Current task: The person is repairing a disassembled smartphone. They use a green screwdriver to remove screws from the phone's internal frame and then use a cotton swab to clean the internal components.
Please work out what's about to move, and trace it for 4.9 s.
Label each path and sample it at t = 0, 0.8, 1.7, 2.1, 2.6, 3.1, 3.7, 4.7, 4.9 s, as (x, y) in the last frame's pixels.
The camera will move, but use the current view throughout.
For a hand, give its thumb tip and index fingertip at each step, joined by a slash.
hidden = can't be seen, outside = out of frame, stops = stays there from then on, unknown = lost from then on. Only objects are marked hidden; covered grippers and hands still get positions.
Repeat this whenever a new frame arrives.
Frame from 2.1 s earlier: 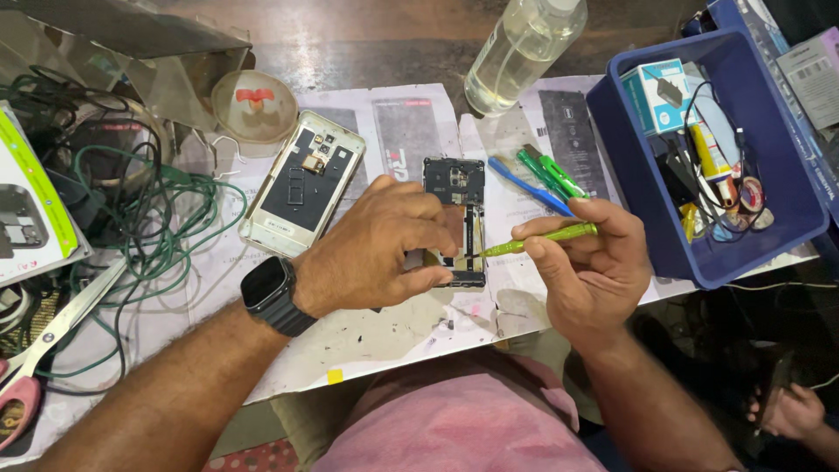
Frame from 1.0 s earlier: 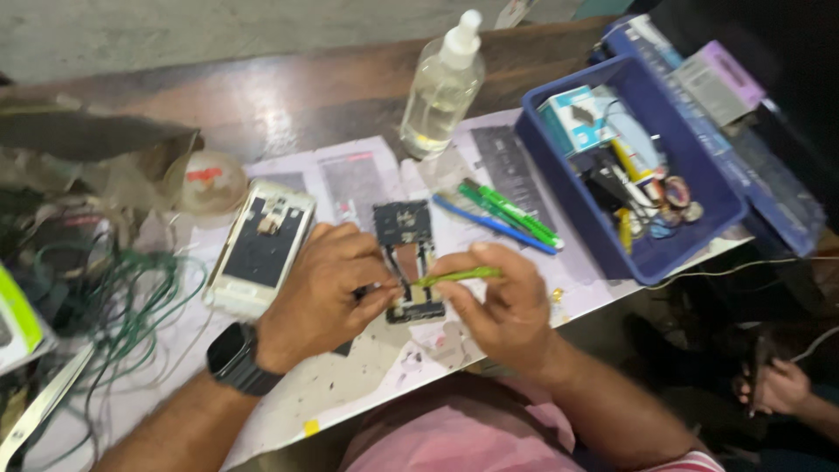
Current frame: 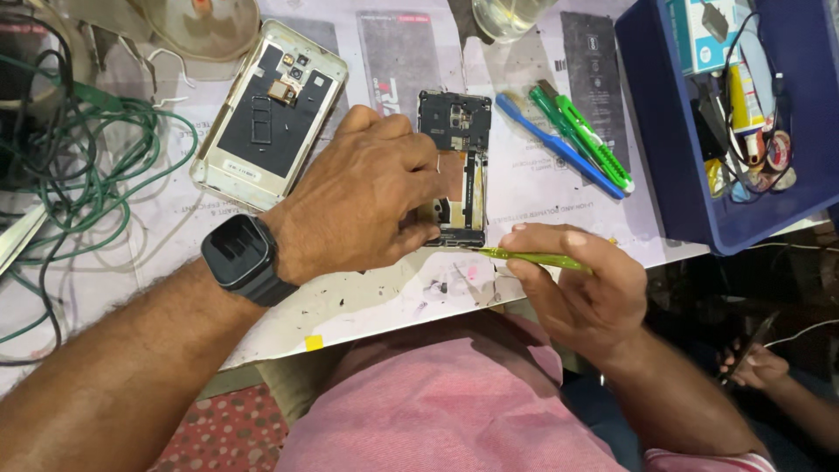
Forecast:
green precision screwdriver: (527, 257) (513, 254) (481, 254) hidden hidden hidden hidden (478, 244) hidden
right hand: (513, 265)/(577, 233) (499, 261)/(550, 229) (471, 263)/(485, 236) (470, 244)/(464, 228) (488, 257)/(483, 241) (482, 254)/(483, 234) (471, 251)/(467, 229) (479, 255)/(483, 218) (483, 248)/(475, 224)

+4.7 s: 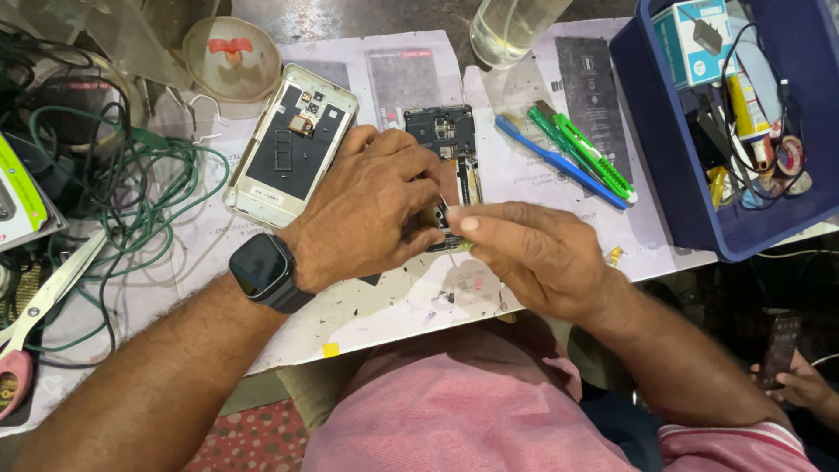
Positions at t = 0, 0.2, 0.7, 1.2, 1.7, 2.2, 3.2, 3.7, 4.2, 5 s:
right hand: (473, 258)/(471, 222) (477, 251)/(465, 228) (479, 249)/(470, 226) (472, 256)/(463, 224) (473, 255)/(469, 221) (477, 248)/(455, 228) (475, 254)/(457, 223) (470, 258)/(456, 236) stops

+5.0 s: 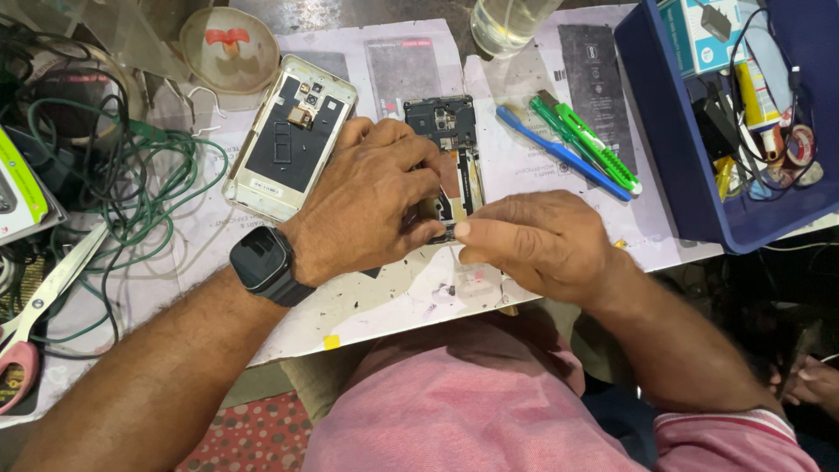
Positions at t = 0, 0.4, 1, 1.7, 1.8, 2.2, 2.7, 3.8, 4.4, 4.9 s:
green precision screwdriver: hidden (468, 235) (449, 81) (304, 78) (304, 77) (362, 63) (429, 60) (441, 77) stops
left hand: (438, 234)/(429, 203) (437, 232)/(440, 195) (263, 7)/(272, 26) outside outside (291, 56)/(303, 43) (366, 152)/(363, 132) (376, 138)/(349, 132) stops
right hand: (465, 253)/(457, 224) (472, 250)/(466, 223) (447, 93)/(464, 8) (293, 87)/(268, 17) (291, 85)/(264, 18) (354, 64)/outside (422, 56)/outside (440, 83)/(470, 3) (440, 83)/(466, 4) (441, 76)/(471, 4)

